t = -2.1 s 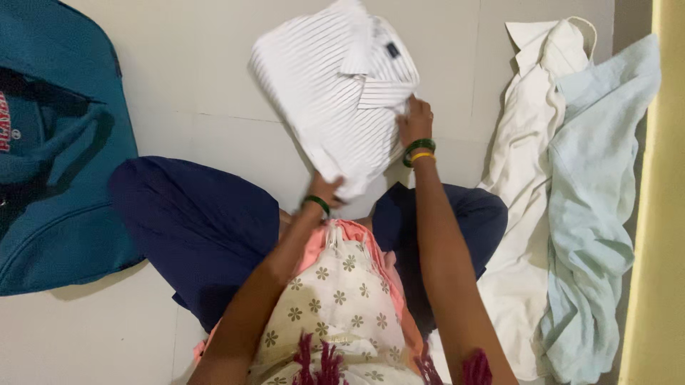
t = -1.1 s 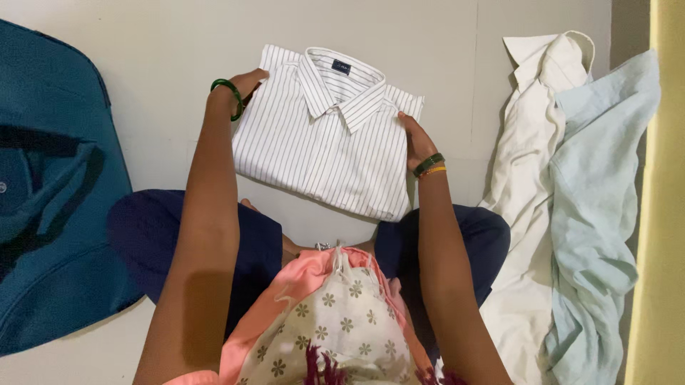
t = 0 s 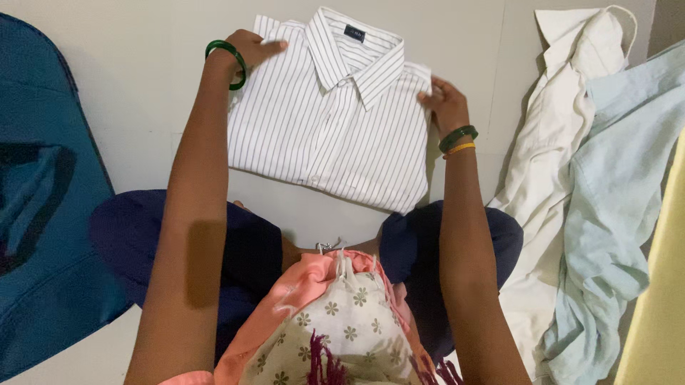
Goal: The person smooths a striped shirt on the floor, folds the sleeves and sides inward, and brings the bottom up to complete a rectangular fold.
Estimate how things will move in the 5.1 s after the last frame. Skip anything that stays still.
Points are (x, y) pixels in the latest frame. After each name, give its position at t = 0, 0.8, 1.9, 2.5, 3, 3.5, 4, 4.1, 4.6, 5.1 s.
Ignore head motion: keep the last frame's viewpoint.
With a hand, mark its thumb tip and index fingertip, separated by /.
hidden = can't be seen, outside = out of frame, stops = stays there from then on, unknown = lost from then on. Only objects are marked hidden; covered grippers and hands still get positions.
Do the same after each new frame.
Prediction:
white striped shirt: (330, 115) (337, 134) (344, 142) (348, 142) (352, 134) (367, 138) (350, 138) (352, 139) (349, 135) (374, 133)
left hand: (278, 46)/(264, 53) (253, 129)/(239, 122) (340, 129)/(332, 134) (320, 122)/(305, 114) (430, 66)/(428, 41) (419, 87)/(424, 65) (432, 73)/(430, 64) (437, 74)/(435, 62) (433, 65)/(433, 36) (287, 79)/(282, 100)
right hand: (421, 94)/(428, 78) (432, 110)/(445, 97) (339, 196)/(346, 199) (394, 182)/(395, 178) (450, 158)/(453, 142) (451, 175)/(470, 159) (454, 179)/(455, 166) (451, 181)/(453, 168) (443, 174)/(450, 164) (358, 201)/(360, 189)

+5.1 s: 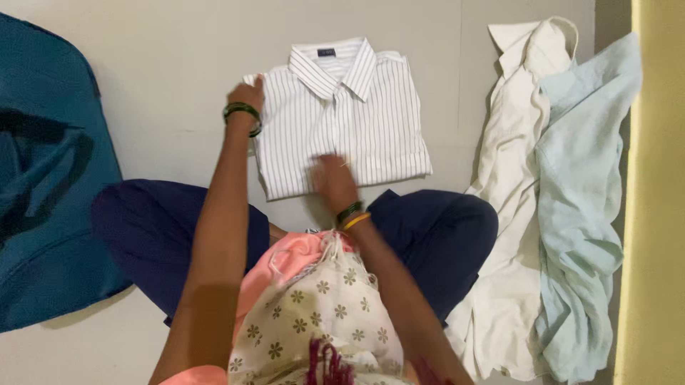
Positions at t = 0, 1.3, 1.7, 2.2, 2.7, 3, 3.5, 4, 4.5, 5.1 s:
white striped shirt: (338, 123) (332, 125) (334, 129) (335, 122) (329, 117) (333, 125) (333, 125) (333, 125) (333, 125) (323, 132)
left hand: (257, 76)/(255, 97) (281, 120)/(272, 100) (320, 138)/(318, 115) (338, 110)/(330, 115) (317, 101)/(313, 98) (342, 145)/(340, 121) (288, 136)/(264, 114) (329, 163)/(319, 140) (323, 156)/(323, 149) (331, 160)/(315, 127)
right hand: (320, 170)/(322, 161) (290, 187)/(293, 172) (326, 167)/(347, 148) (337, 162)/(340, 158) (334, 158)/(337, 156) (343, 145)/(352, 130) (365, 148)/(387, 135) (354, 157)/(371, 138) (358, 164)/(358, 156) (325, 188)/(325, 178)

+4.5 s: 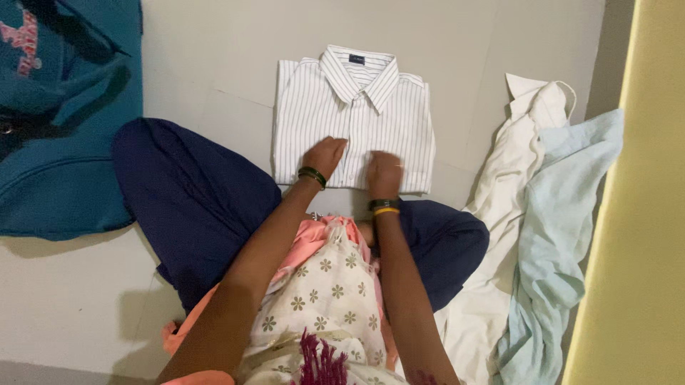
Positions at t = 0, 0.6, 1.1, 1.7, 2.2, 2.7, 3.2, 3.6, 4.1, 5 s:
white striped shirt: (353, 123) (346, 124) (346, 122) (338, 123) (338, 123) (338, 123) (335, 120) (330, 117) (337, 126) (337, 126)
left hand: (343, 145)/(343, 138) (349, 150)/(343, 116) (349, 152)/(357, 128) (345, 158)/(350, 134) (344, 156)/(349, 133) (351, 146)/(361, 129) (407, 122)/(411, 129) (406, 103)/(409, 93) (405, 109)/(413, 91) (397, 185)/(392, 160)
right hand: (373, 160)/(374, 153) (340, 173)/(343, 164) (335, 184)/(339, 176) (387, 144)/(416, 129) (358, 140)/(372, 115) (407, 121)/(434, 113) (404, 151)/(409, 146) (405, 154)/(403, 157) (420, 140)/(423, 131) (390, 103)/(421, 89)

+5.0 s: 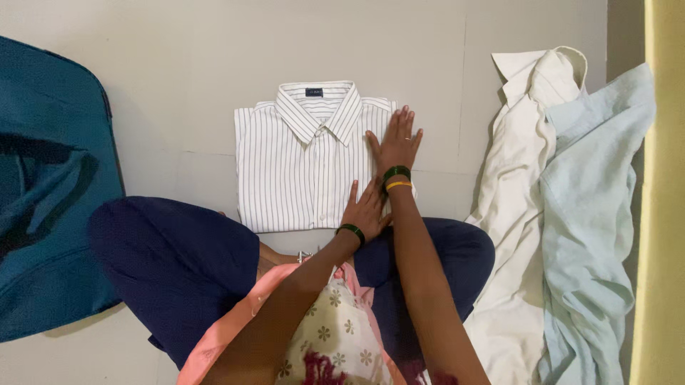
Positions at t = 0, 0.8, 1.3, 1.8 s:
left hand: (392, 215)/(383, 188) (290, 167)/(275, 136) (245, 157)/(217, 142) (307, 194)/(299, 168)
right hand: (364, 133)/(396, 110) (335, 159)/(362, 130) (325, 181)/(352, 153) (311, 209)/(322, 179)

